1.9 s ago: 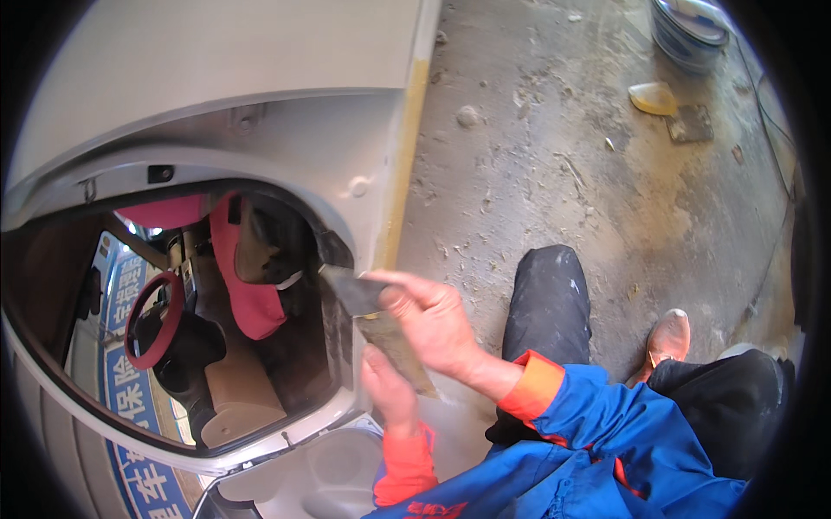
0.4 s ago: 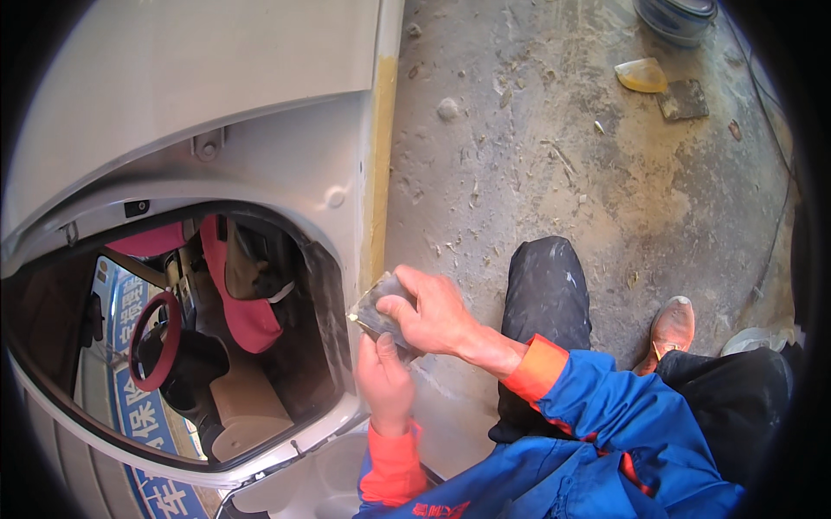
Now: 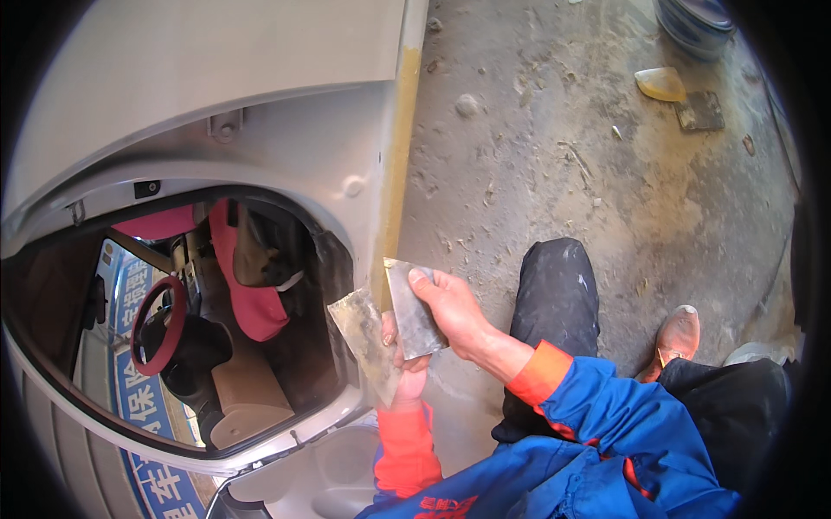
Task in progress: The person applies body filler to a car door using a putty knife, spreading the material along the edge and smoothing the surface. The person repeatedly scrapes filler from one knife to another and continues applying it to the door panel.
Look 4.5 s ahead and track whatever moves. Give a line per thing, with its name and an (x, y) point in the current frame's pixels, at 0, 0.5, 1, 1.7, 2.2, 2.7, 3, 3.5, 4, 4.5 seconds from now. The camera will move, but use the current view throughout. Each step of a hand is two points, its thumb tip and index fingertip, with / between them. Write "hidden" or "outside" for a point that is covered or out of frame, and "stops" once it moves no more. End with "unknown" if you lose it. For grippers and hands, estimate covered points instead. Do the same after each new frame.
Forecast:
dark steel putty scraper: (414, 309) (398, 325) (394, 321) (402, 315) (430, 291) (427, 296) (439, 324) (376, 291) (415, 305) (436, 329)
filler-stained metal putty scraper: (365, 344) (384, 356) (379, 349) (376, 338) (385, 350) (412, 352) (407, 360) (418, 334) (387, 354) (413, 357)
left hand: (370, 330)/(385, 341) (378, 334)/(397, 308) (379, 322)/(396, 299) (368, 321)/(386, 301) (371, 329)/(393, 306) (395, 325)/(415, 342) (382, 320)/(405, 318) (385, 321)/(410, 309) (364, 334)/(390, 347) (389, 326)/(417, 322)
right hand: (416, 271)/(402, 288) (393, 298)/(394, 302) (394, 292)/(396, 295) (402, 286)/(413, 290) (433, 259)/(425, 269) (416, 265)/(410, 275) (418, 287)/(416, 294) (401, 303)/(380, 287) (427, 295)/(420, 288) (414, 300)/(417, 300)

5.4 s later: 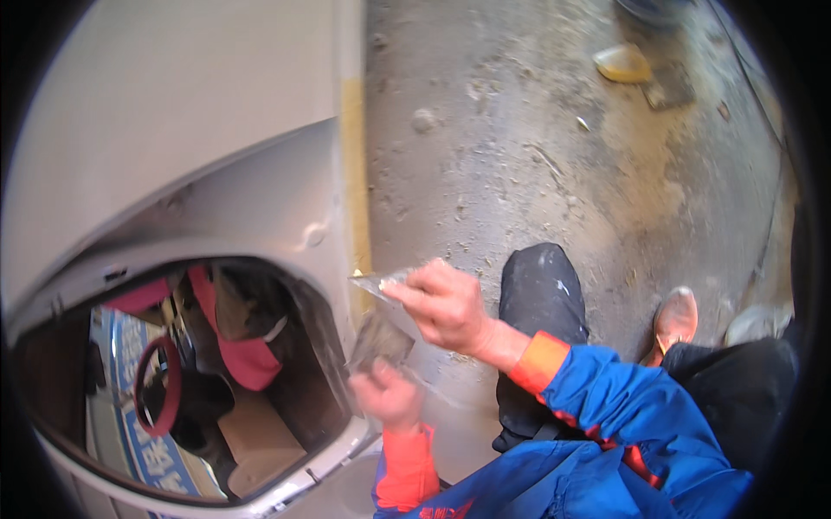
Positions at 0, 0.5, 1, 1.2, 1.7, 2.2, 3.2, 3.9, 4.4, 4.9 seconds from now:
dark steel putty scraper: (386, 285) (440, 212) (376, 226) (364, 224) (357, 221) (369, 218) (372, 219) (371, 203) (367, 228) (360, 222)
filler-stained metal putty scraper: (382, 345) (196, 268) (204, 252) (203, 248) (187, 242) (188, 236) stops
left hand: (374, 360)/(367, 352) (177, 250)/(192, 252) (195, 224)/(197, 244) (176, 256)/(184, 240) (163, 260)/(159, 236) (160, 251)/(159, 236) (168, 250)/(167, 237) (165, 252)/(170, 239) stops
right hand: (408, 301)/(393, 286) (445, 191)/(436, 185) (378, 203)/(368, 204) (363, 201)/(355, 202) (355, 198)/(355, 199) (368, 198)/(370, 198) (372, 205)/(377, 205) (373, 187)/(377, 191) (363, 210)/(362, 211) (358, 203)/(361, 204)

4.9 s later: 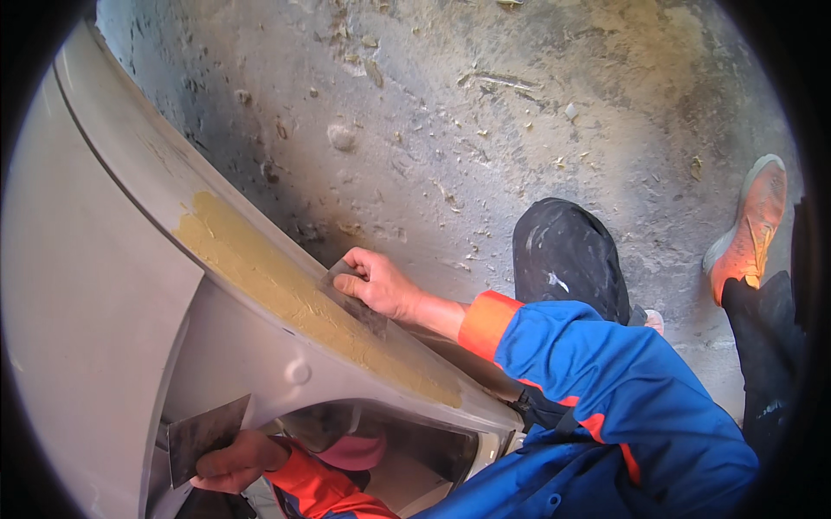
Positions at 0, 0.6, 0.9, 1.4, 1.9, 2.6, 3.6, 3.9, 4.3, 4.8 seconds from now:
dark steel putty scraper: (352, 296) (343, 287) (378, 299) (373, 309) (367, 299) (424, 266) (452, 409) outside outside outside
filler-stained metal putty scraper: (206, 437) (205, 436) (203, 434) (201, 435) (195, 432) (208, 423) (423, 458) (487, 456) (484, 465) (487, 489)
left hand: (196, 468)/(200, 448) (195, 466)/(203, 448) (194, 463)/(203, 445) (191, 462)/(209, 450) (187, 462)/(207, 450) (195, 449)/(215, 438) (383, 462)/(417, 451) (438, 461)/(473, 437) (435, 469)/(476, 443) (425, 488)/(463, 470)
right hand: (334, 281)/(342, 274) (324, 271)/(335, 263) (361, 279)/(366, 277) (353, 296)/(360, 289) (349, 289)/(362, 278) (405, 238)/(381, 247) (454, 419)/(428, 376) outside outside/(420, 510) outside/(459, 518)

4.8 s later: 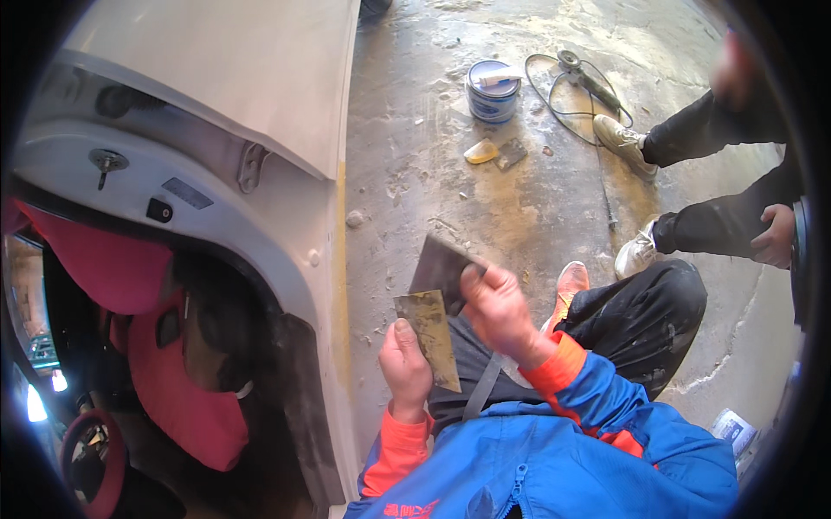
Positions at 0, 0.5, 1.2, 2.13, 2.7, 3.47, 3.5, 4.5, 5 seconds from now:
dark steel putty scraper: (444, 271) (457, 287) (443, 301) (473, 309) (461, 329) (451, 305) (453, 311) (453, 341) (449, 285)
filler-stained metal putty scraper: (430, 336) (415, 297) (449, 335) (454, 341) (457, 345) (462, 348) (461, 348) (449, 341) (443, 339)
left hand: (391, 321)/(407, 337) (408, 308)/(404, 308) (440, 323)/(438, 328) (430, 321)/(441, 317) (438, 324)/(456, 330) (438, 328)/(447, 334) (438, 328)/(448, 334) (428, 325)/(447, 313) (413, 329)/(426, 340)
right hand: (461, 283)/(442, 270) (465, 280)/(461, 269) (452, 279)/(456, 277) (473, 277)/(465, 283) (459, 291)/(454, 296) (454, 306)/(447, 312) (454, 307)/(448, 312) (444, 318)/(451, 326) (469, 287)/(459, 271)

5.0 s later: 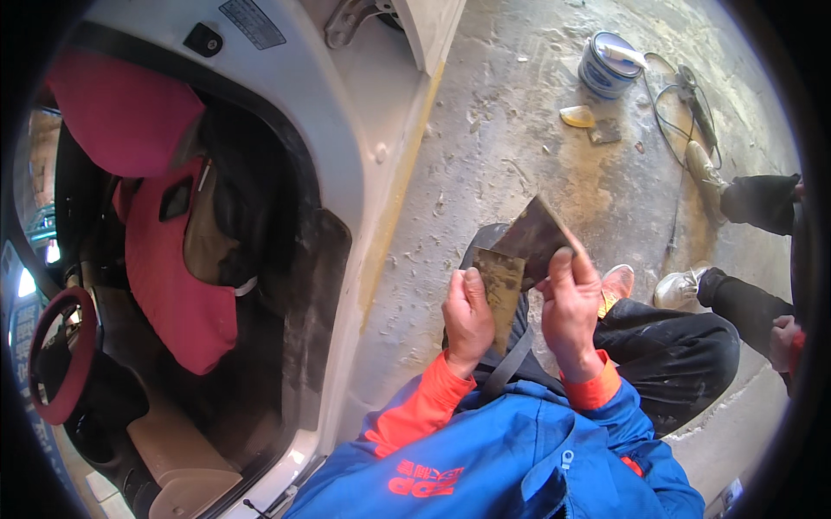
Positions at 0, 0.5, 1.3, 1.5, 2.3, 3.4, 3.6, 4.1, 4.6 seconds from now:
dark steel putty scraper: (534, 240) (519, 285) (562, 271) (531, 276) (530, 253) (540, 251) (559, 248) (541, 258) (574, 238)
filler-stained metal putty scraper: (497, 295) (482, 289) (482, 283) (481, 272) (491, 292) (493, 250) (486, 251) (485, 299) (483, 306)
left hand: (471, 273)/(477, 288) (459, 268)/(473, 283) (462, 275)/(464, 283) (479, 284)/(473, 286) (470, 258)/(489, 267) (490, 274)/(498, 250) (482, 280)/(496, 254) (489, 279)/(504, 279) (485, 280)/(518, 286)
right hand: (557, 252)/(548, 229) (537, 274)/(527, 267) (565, 250)/(552, 247) (548, 257)/(537, 254) (549, 265)/(542, 250) (553, 270)/(548, 255) (553, 269)/(548, 252) (528, 289)/(518, 277) (569, 244)/(567, 239)

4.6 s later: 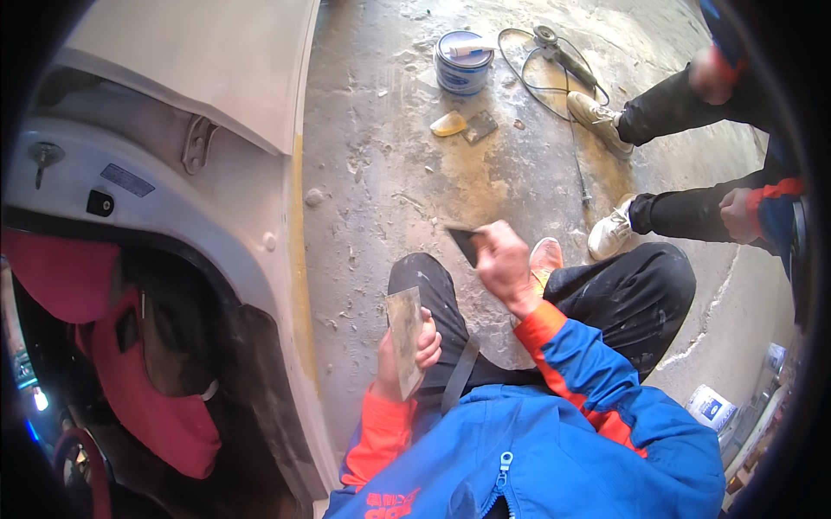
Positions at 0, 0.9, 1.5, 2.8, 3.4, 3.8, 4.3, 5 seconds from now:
dark steel putty scraper: (466, 244) (448, 331) (476, 248) (449, 255) (449, 263) (455, 259) (439, 270) (423, 280)
filler-stained metal putty scraper: (405, 339) (398, 296) (399, 308) (425, 267) (424, 271) (431, 271) (417, 278) (411, 314)
left hand: (397, 316)/(430, 308) (436, 309)/(411, 278) (402, 298)/(412, 289) (444, 266)/(427, 259) (444, 273)/(429, 268) (448, 274)/(436, 272) (439, 282)/(430, 282) (371, 303)/(412, 278)
right hand: (462, 251)/(460, 247) (437, 274)/(430, 286) (473, 246)/(472, 251) (455, 256)/(459, 253) (452, 259)/(453, 256) (458, 254)/(458, 251) (445, 271)/(446, 267) (427, 287)/(433, 280)

